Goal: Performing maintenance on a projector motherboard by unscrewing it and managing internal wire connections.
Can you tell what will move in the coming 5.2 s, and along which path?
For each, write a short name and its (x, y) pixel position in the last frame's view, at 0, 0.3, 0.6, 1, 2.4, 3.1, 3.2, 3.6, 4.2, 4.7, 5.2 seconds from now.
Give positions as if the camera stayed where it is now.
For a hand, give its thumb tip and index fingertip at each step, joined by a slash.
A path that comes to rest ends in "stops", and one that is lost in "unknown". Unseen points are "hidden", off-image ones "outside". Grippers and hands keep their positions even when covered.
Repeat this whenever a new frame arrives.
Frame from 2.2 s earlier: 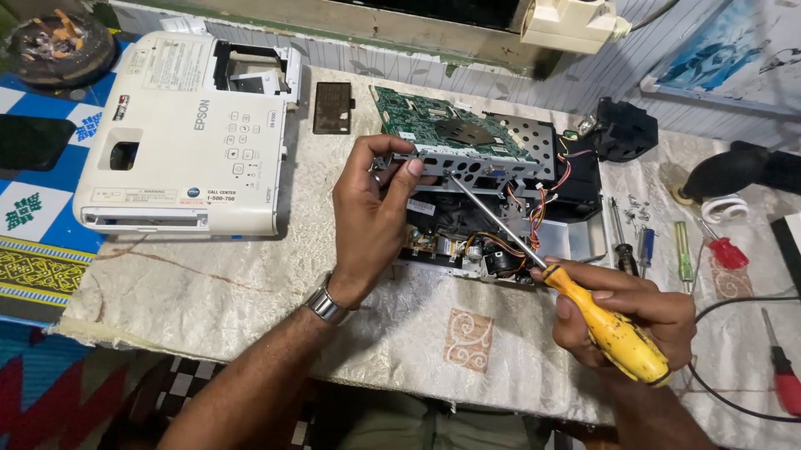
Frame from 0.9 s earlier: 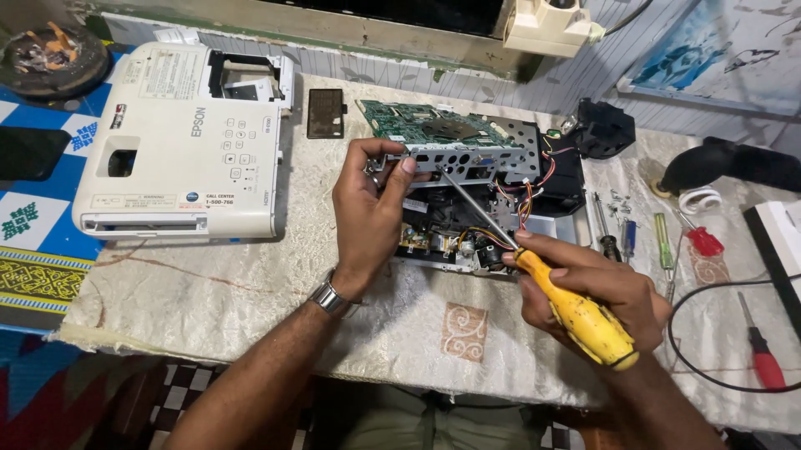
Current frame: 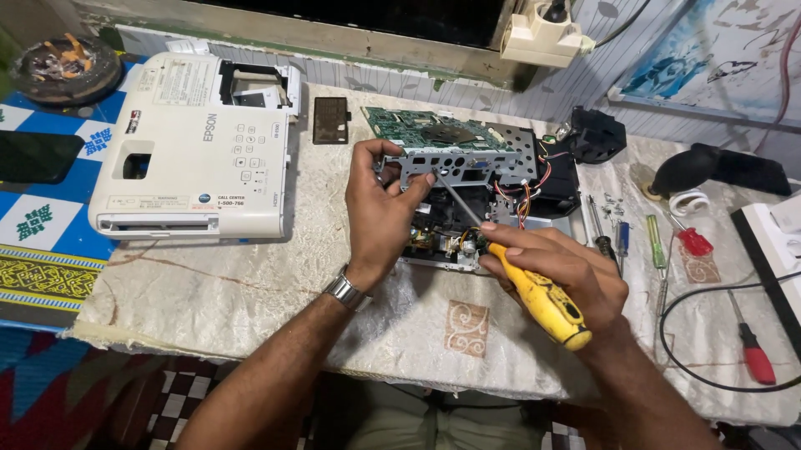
yellow-handled screwdriver: (511, 261) (502, 261) (512, 248) (507, 243) (496, 263) (497, 258) (500, 259) (496, 260) (511, 258) stops
right hand: (478, 275)/(510, 254) (466, 276)/(517, 252) (465, 255)/(573, 263) (486, 261)/(545, 245) (495, 315)/(515, 287) (512, 310)/(521, 290) (486, 320)/(520, 276) (482, 318)/(512, 291) (522, 314)/(555, 278) (531, 319)/(551, 300) (517, 311)/(546, 306)

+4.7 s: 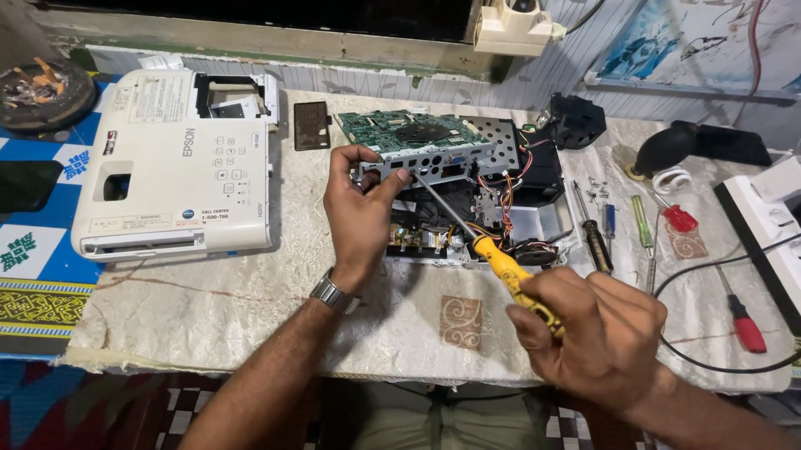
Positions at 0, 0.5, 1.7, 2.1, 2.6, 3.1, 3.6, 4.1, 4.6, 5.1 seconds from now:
right hand: (516, 310)/(535, 290) (502, 303)/(529, 296) (516, 273)/(518, 265) (496, 302)/(540, 252) (502, 295)/(536, 263) (512, 288)/(547, 252) (491, 295)/(532, 275) (481, 308)/(532, 254) (493, 291)/(515, 265) (491, 289)/(528, 271)

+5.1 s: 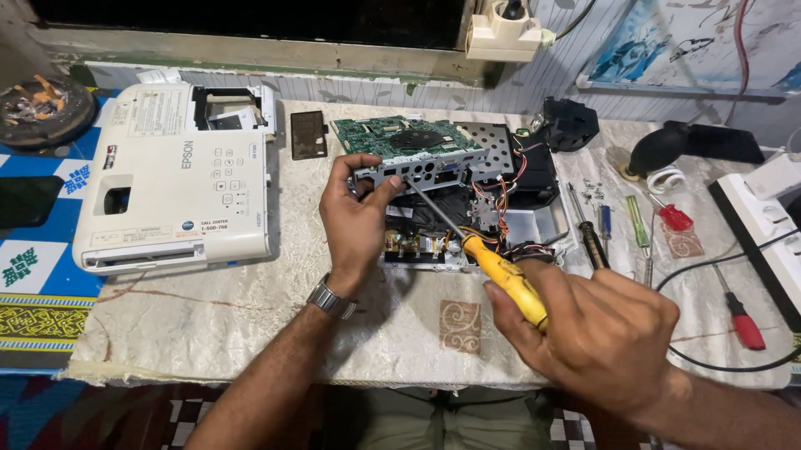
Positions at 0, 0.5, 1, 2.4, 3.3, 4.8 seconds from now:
yellow-handled screwdriver: (481, 252) (479, 251) (475, 251) (478, 258) (496, 257) (592, 218)
left hand: (398, 178)/(379, 162) (398, 178)/(379, 162) (398, 178)/(379, 161) (396, 179)/(377, 164) (400, 178)/(381, 163) (388, 166)/(367, 162)
right hand: (486, 292)/(523, 272) (471, 305)/(515, 255) (488, 295)/(495, 272) (456, 302)/(508, 268) (496, 285)/(514, 264) (591, 242)/(597, 211)

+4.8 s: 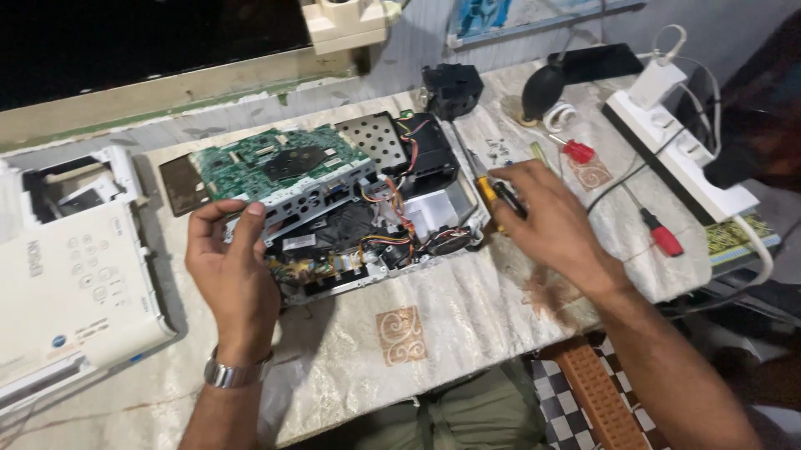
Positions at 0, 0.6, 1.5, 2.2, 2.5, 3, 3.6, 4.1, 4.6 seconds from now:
yellow-handled screwdriver: (486, 189) (494, 226) hidden hidden hidden hidden hidden hidden hidden
green motherboard with metal port bracket: (285, 172) (277, 147) (301, 151) (310, 154) (300, 168) (299, 179) (309, 196) (319, 200) (320, 209)
left hand: (254, 205)/(232, 208) (225, 202)/(208, 207) (221, 197)/(206, 162) (231, 197)/(209, 163) (229, 199)/(210, 177) (231, 212)/(214, 184) (263, 207)/(253, 178) (256, 203)/(246, 178) (264, 211)/(246, 189)
right hand: (496, 210)/(493, 176) (404, 142)/(398, 134) (412, 200)/(403, 184) (420, 206)/(425, 191) (409, 216)/(406, 204) (403, 220)/(404, 217) (410, 213)/(419, 226) (411, 214)/(422, 227) (410, 218)/(414, 204)

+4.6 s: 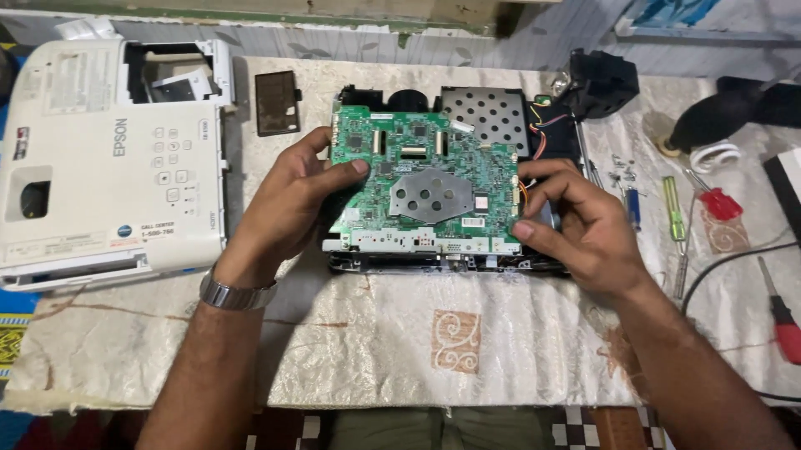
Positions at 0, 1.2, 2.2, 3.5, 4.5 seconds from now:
left hand: (363, 169)/(347, 135) (344, 167)/(332, 134) (366, 180)/(356, 151) (368, 179)/(343, 138) (366, 173)/(335, 134)
right hand: (520, 229)/(530, 214) (523, 227)/(541, 164) (520, 226)/(525, 177) (517, 229)/(520, 182) (509, 223)/(518, 183)

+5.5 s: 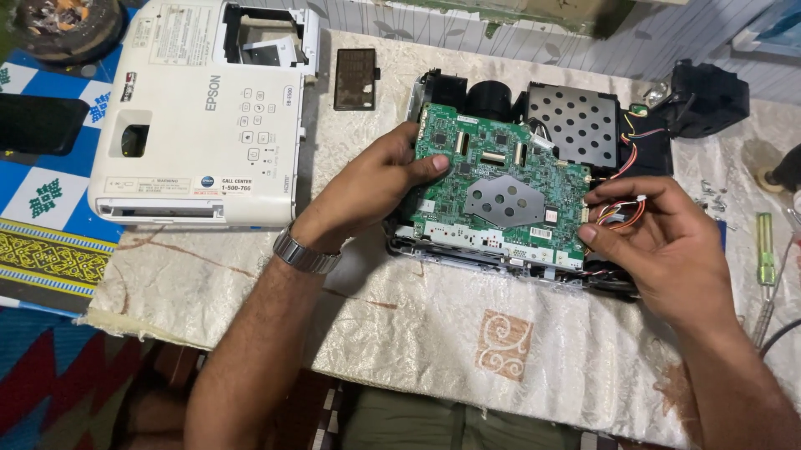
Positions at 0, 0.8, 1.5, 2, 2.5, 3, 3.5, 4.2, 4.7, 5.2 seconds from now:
left hand: (448, 159)/(436, 136) (448, 164)/(424, 131) (438, 159)/(419, 136) (436, 161)/(419, 160) (435, 161)/(420, 147) stops
right hand: (583, 236)/(604, 193) (583, 239)/(603, 195) (580, 243)/(593, 200) (593, 236)/(592, 201) (591, 132)/(584, 111) (555, 129)/(531, 117) (597, 130)/(570, 111) (592, 185)/(557, 177) (571, 183)/(557, 178) (567, 171)/(561, 172)

